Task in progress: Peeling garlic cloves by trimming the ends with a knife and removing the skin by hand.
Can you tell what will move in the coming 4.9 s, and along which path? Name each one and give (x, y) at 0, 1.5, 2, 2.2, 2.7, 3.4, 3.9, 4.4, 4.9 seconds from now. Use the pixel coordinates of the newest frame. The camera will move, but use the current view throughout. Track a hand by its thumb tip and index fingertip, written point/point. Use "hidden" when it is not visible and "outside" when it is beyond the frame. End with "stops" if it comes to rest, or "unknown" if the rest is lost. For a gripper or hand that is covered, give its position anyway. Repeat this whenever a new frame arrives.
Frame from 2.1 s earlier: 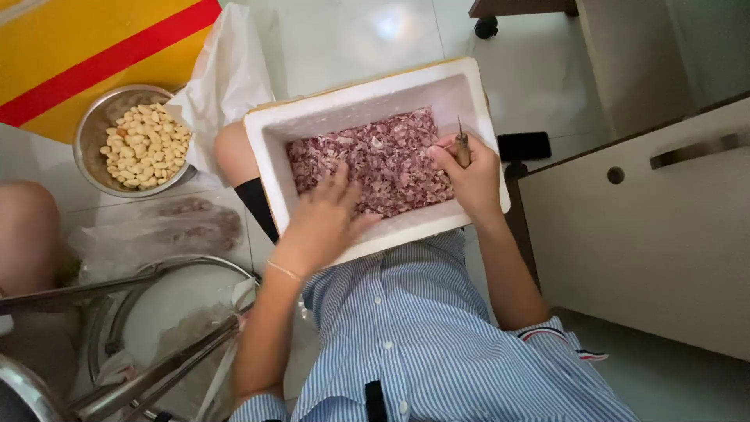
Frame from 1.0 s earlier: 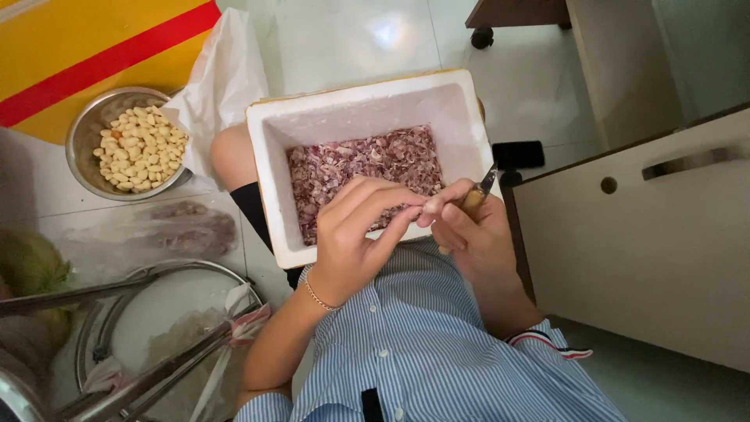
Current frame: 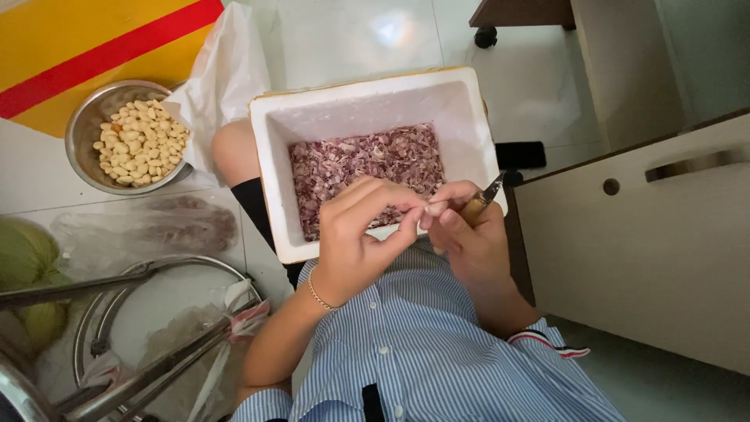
small wooden-handled knife: (482, 199) (478, 214) (477, 238) (446, 236) (440, 238) (440, 233) (444, 232) (446, 233) (450, 225)
garlic clove: (428, 210) (443, 237) (432, 222) (427, 216) (428, 218) (427, 218) (426, 216) (424, 218) (415, 216)
left hand: (421, 201)/(423, 208) (448, 249)/(452, 221) (428, 228)/(437, 202) (426, 222)/(429, 194) (423, 220)/(428, 200) (418, 214)/(423, 199) (422, 216)/(426, 198) (417, 218)/(424, 200) (414, 218)/(419, 196)
right hand: (445, 211)/(436, 202) (458, 229)/(443, 239) (480, 251)/(481, 199) (448, 250)/(466, 214) (445, 246)/(437, 210) (448, 236)/(429, 209) (457, 234)/(433, 209) (463, 228)/(438, 206) (460, 222)/(439, 196)

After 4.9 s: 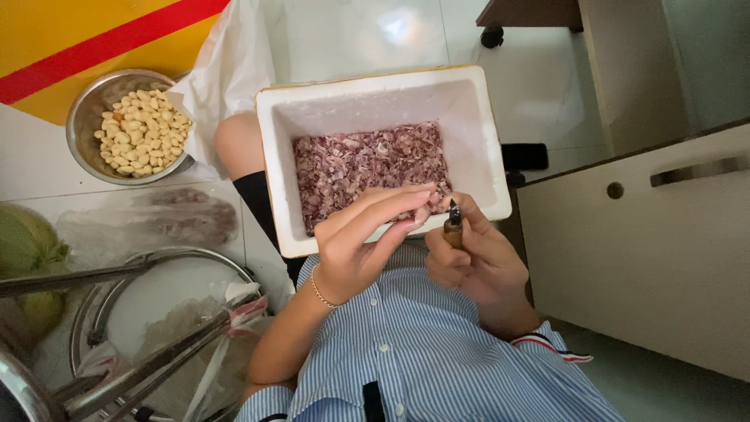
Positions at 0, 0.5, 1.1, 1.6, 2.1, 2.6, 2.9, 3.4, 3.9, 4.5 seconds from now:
small wooden-handled knife: (454, 225) (433, 159) (425, 173) (403, 185) (392, 205) (390, 207) (391, 209) (394, 207) (404, 196) (412, 176)
garlic clove: (421, 215) (366, 164) (371, 177) (378, 188) (376, 196) (375, 199) (374, 200) (375, 199) (372, 200) (367, 195)
left hand: (419, 217)/(424, 195) (366, 172)/(366, 153) (367, 184)/(373, 166) (375, 194)/(379, 178) (372, 197)/(377, 184) (371, 196)/(377, 186) (370, 197)/(375, 186) (370, 198)/(375, 187) (370, 203)/(372, 187) (365, 198)/(368, 181)
right hand: (463, 222)/(444, 195) (420, 165)/(415, 152) (409, 181)/(419, 178) (403, 196)/(394, 169) (398, 211)/(386, 188) (397, 212)/(380, 192) (394, 209)/(376, 191) (399, 206)/(381, 193) (409, 198)/(393, 184) (400, 188)/(409, 167)

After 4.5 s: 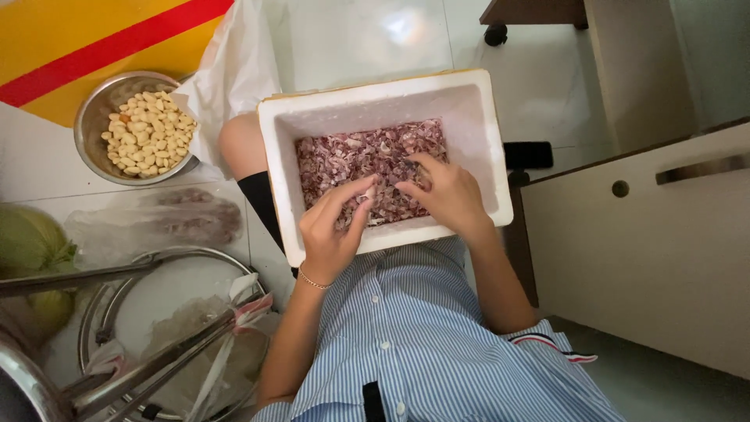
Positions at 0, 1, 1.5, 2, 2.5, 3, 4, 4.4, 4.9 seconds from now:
small wooden-handled knife: (415, 175) (399, 201) (401, 206) (399, 211) (397, 218) (400, 219) (396, 217) (398, 218) (410, 191)
garlic clove: (370, 193) (375, 197) (379, 205) (380, 207) (379, 213) (379, 213) (378, 213) (378, 213) hidden
left hand: (368, 196)/(371, 180) (372, 198)/(375, 182) (377, 204)/(381, 191) (380, 209)/(379, 207) (378, 213)/(376, 211) (377, 212)/(376, 212) (376, 210)/(375, 212) (379, 213)/(376, 211) (353, 191)/(355, 191)
right hand: (403, 187)/(412, 165) (407, 204)/(386, 181) (407, 208)/(386, 187) (409, 213)/(390, 195) (404, 218)/(383, 204) (408, 218)/(387, 208) (405, 215)/(385, 207) (409, 215)/(387, 206) (415, 191)/(396, 168)

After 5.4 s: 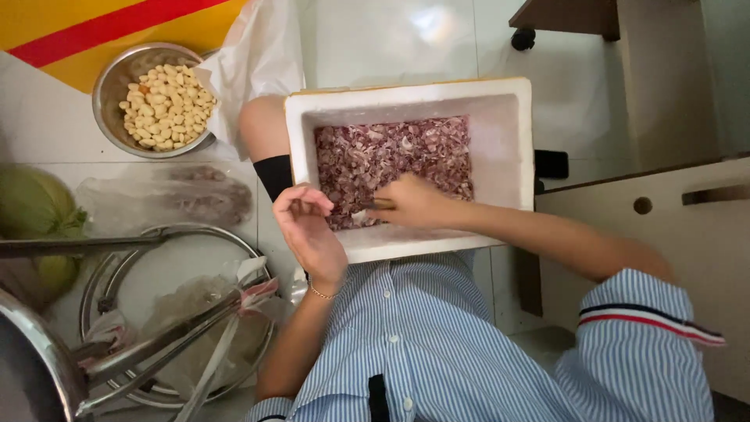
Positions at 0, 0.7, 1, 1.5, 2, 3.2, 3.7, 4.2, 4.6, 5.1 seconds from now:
small wooden-handled knife: (381, 204) (363, 198) (394, 177) (400, 163) (398, 152) (420, 143) (426, 131) (425, 137) (417, 139) (420, 146)
left hand: (282, 223)/(305, 190) (283, 224)/(314, 194) (302, 201)/(320, 186) (323, 187)/(326, 175) (327, 187)/(327, 176) (334, 180)/(335, 174) (377, 160)/(381, 152) (392, 158)/(395, 156) (388, 162)/(387, 159) (397, 159)/(387, 156)
right hand: (373, 213)/(387, 217) (375, 213)/(382, 208) (399, 190)/(408, 182) (386, 176)/(420, 178) (393, 168)/(402, 174) (406, 158)/(405, 157) (410, 144)/(410, 146) (406, 140)/(410, 149) (403, 138)/(405, 152) (407, 157)/(410, 161)

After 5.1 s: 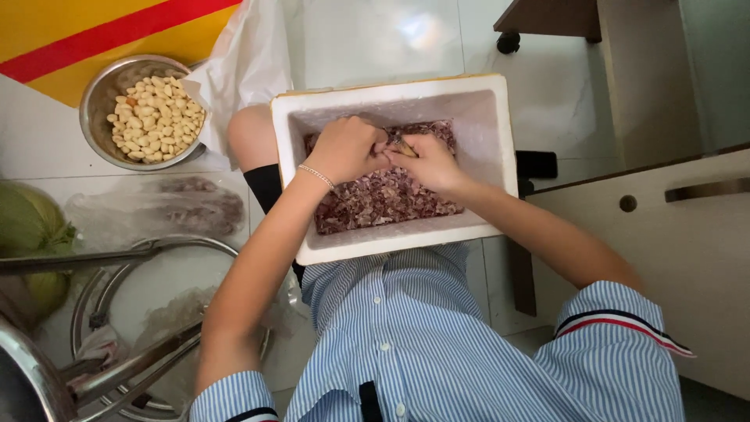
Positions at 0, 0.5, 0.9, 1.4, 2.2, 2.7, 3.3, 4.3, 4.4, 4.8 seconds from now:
small wooden-handled knife: (403, 147) (432, 154) (463, 159) (502, 157) (494, 167) (499, 177) (503, 180) (502, 184) stops
garlic clove: (383, 149) (408, 157) (435, 156) (466, 148) (469, 155) (470, 162) (469, 146) (472, 164) stops
left hand: (381, 160)/(371, 157) (409, 163)/(392, 159) (431, 155)/(417, 156) (467, 142)/(457, 137) (464, 160)/(468, 146) (467, 172)/(477, 156) (463, 150)/(477, 135) (464, 169)/(472, 153) (463, 168)/(471, 152) (470, 168)/(477, 150)
right hand: (391, 158)/(394, 162) (411, 161)/(409, 164) (437, 161)/(435, 163) (474, 151)/(469, 149) (473, 163)/(481, 145) (472, 171)/(484, 157) (472, 168)/(482, 157) (477, 172)/(478, 168) stops

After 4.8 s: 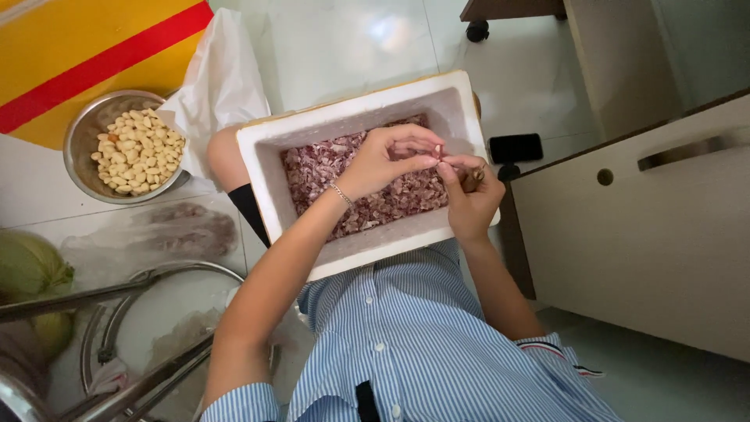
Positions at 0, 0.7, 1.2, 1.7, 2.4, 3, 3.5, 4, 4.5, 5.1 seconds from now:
small wooden-handled knife: (473, 177) (460, 179) (459, 176) (457, 174) (455, 173) (456, 172) (462, 168) (464, 174) (466, 174) (473, 167)
left hand: (435, 161)/(439, 142) (431, 159)/(438, 143) (432, 160)/(434, 146) (432, 155)/(434, 144) (429, 154)/(432, 143) (428, 156)/(435, 145) (423, 145)/(429, 138) (422, 136)/(429, 146) (429, 160)/(435, 145) (427, 159)/(435, 152)
right hand: (441, 167)/(447, 163) (437, 162)/(438, 159) (438, 160)/(437, 161) (438, 158)/(439, 160) (436, 159)/(441, 161) (439, 159)/(441, 162) (440, 160)/(444, 147) (440, 162)/(441, 162) (446, 164)/(446, 165) (464, 163)/(463, 143)

